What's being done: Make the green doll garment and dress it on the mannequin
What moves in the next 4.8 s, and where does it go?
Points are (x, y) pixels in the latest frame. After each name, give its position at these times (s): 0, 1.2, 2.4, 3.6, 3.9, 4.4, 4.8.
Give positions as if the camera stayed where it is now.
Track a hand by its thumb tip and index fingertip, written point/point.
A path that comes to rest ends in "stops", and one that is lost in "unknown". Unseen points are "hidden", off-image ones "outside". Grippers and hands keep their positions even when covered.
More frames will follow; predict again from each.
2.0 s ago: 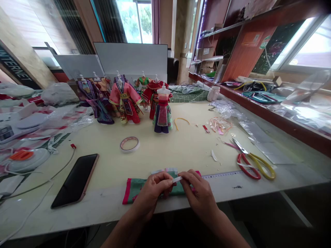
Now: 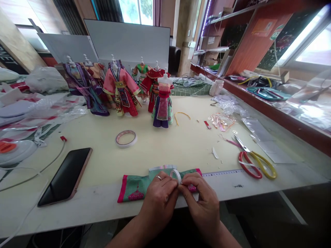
small white tape roll: (175, 177) (175, 179) (177, 182) (179, 183) (181, 184) (184, 186) (180, 176)
red and yellow scissors: (252, 158) (252, 158) (252, 158) (252, 158) (252, 158) (260, 151) (232, 200)
left hand: (178, 186)/(179, 194) (176, 189)/(180, 194) (177, 187)/(179, 186) (178, 190)/(181, 189) (182, 190)/(184, 190) (185, 187)/(186, 191) (184, 171)/(183, 177)
right hand: (184, 185)/(183, 187) (185, 185)/(184, 191) (235, 203)/(230, 199) (242, 225)/(238, 224) (263, 198)/(259, 195) (262, 159)/(262, 160) (239, 229)/(223, 192)

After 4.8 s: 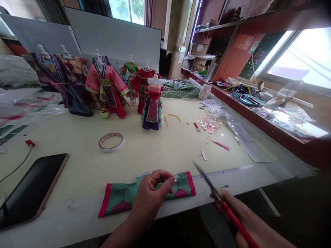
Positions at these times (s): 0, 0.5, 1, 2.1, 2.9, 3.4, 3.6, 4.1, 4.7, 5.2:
small white tape roll: (171, 183) hidden hidden hidden (102, 163) stops
red and yellow scissors: (221, 203) (203, 207) (203, 207) (199, 195) (202, 199) (227, 168) (229, 169) stops
small piece of double-sided tape: hidden hidden hidden hidden (154, 170) (133, 175) (141, 180) (140, 188) (142, 175) (137, 177)
left hand: (174, 176)/(174, 183) (175, 177)/(174, 183) (173, 177)/(174, 183) (125, 167)/(126, 163) (154, 171)/(154, 176) (130, 175)/(133, 175) (137, 181)/(141, 182) (138, 191)/(144, 193) (129, 197)/(134, 189) (137, 200)/(139, 190)
right hand: (228, 232)/(212, 195) (210, 232)/(202, 211) (205, 227)/(203, 212) (205, 205)/(206, 191) (209, 206)/(211, 192) (229, 171)/(230, 166) (202, 176)/(199, 172) (148, 187)/(141, 191) (145, 177)/(143, 183) (143, 175)/(140, 179)

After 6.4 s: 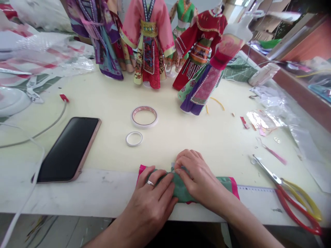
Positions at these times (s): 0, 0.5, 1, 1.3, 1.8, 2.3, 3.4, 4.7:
left hand: (176, 195)/(178, 186) (175, 194)/(178, 187) (175, 194)/(178, 186) (175, 194)/(178, 186) (175, 194)/(178, 186) (174, 194)/(178, 184) (171, 193)/(177, 183) (177, 171)/(180, 165)
right hand: (181, 168)/(178, 173) (181, 166)/(176, 171) (181, 166)/(177, 172) (181, 165)/(177, 171) (181, 166)/(176, 171) (179, 165)/(176, 171) (192, 163)/(191, 164) (220, 182)/(215, 182)

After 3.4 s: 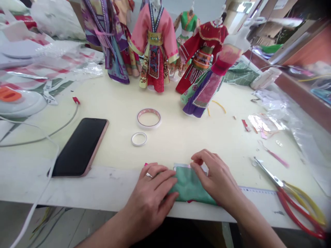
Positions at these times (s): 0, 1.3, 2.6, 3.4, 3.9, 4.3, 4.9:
green doll garment with pink cuffs: (189, 185) (189, 185) (195, 186) stops
left hand: (174, 190)/(179, 181) (179, 170)/(182, 164) (215, 181)/(218, 186) (216, 178)/(216, 183) (217, 180)/(216, 185) stops
right hand: (193, 163)/(193, 164) (221, 181)/(215, 181) (223, 179)/(220, 185) (226, 182)/(220, 185) (222, 181)/(223, 188) (223, 180)/(224, 188) (226, 182)/(225, 188)

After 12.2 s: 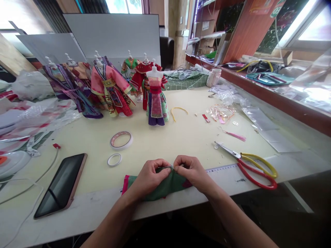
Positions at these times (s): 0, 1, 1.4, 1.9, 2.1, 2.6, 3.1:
white tape backing scrap: hidden hidden hidden (174, 168) (174, 167) (198, 177) hidden
left hand: (172, 168)/(172, 173) (170, 168)/(170, 174) (170, 167)/(171, 173) (169, 167)/(170, 173) (170, 166)/(170, 173) (168, 164)/(172, 169) (166, 164)/(171, 160)
right hand: (177, 168)/(177, 172) (176, 169)/(175, 173) (177, 167)/(175, 171) (178, 167)/(178, 171) (178, 167)/(178, 172) (201, 176)/(204, 183) (254, 231)/(250, 230)

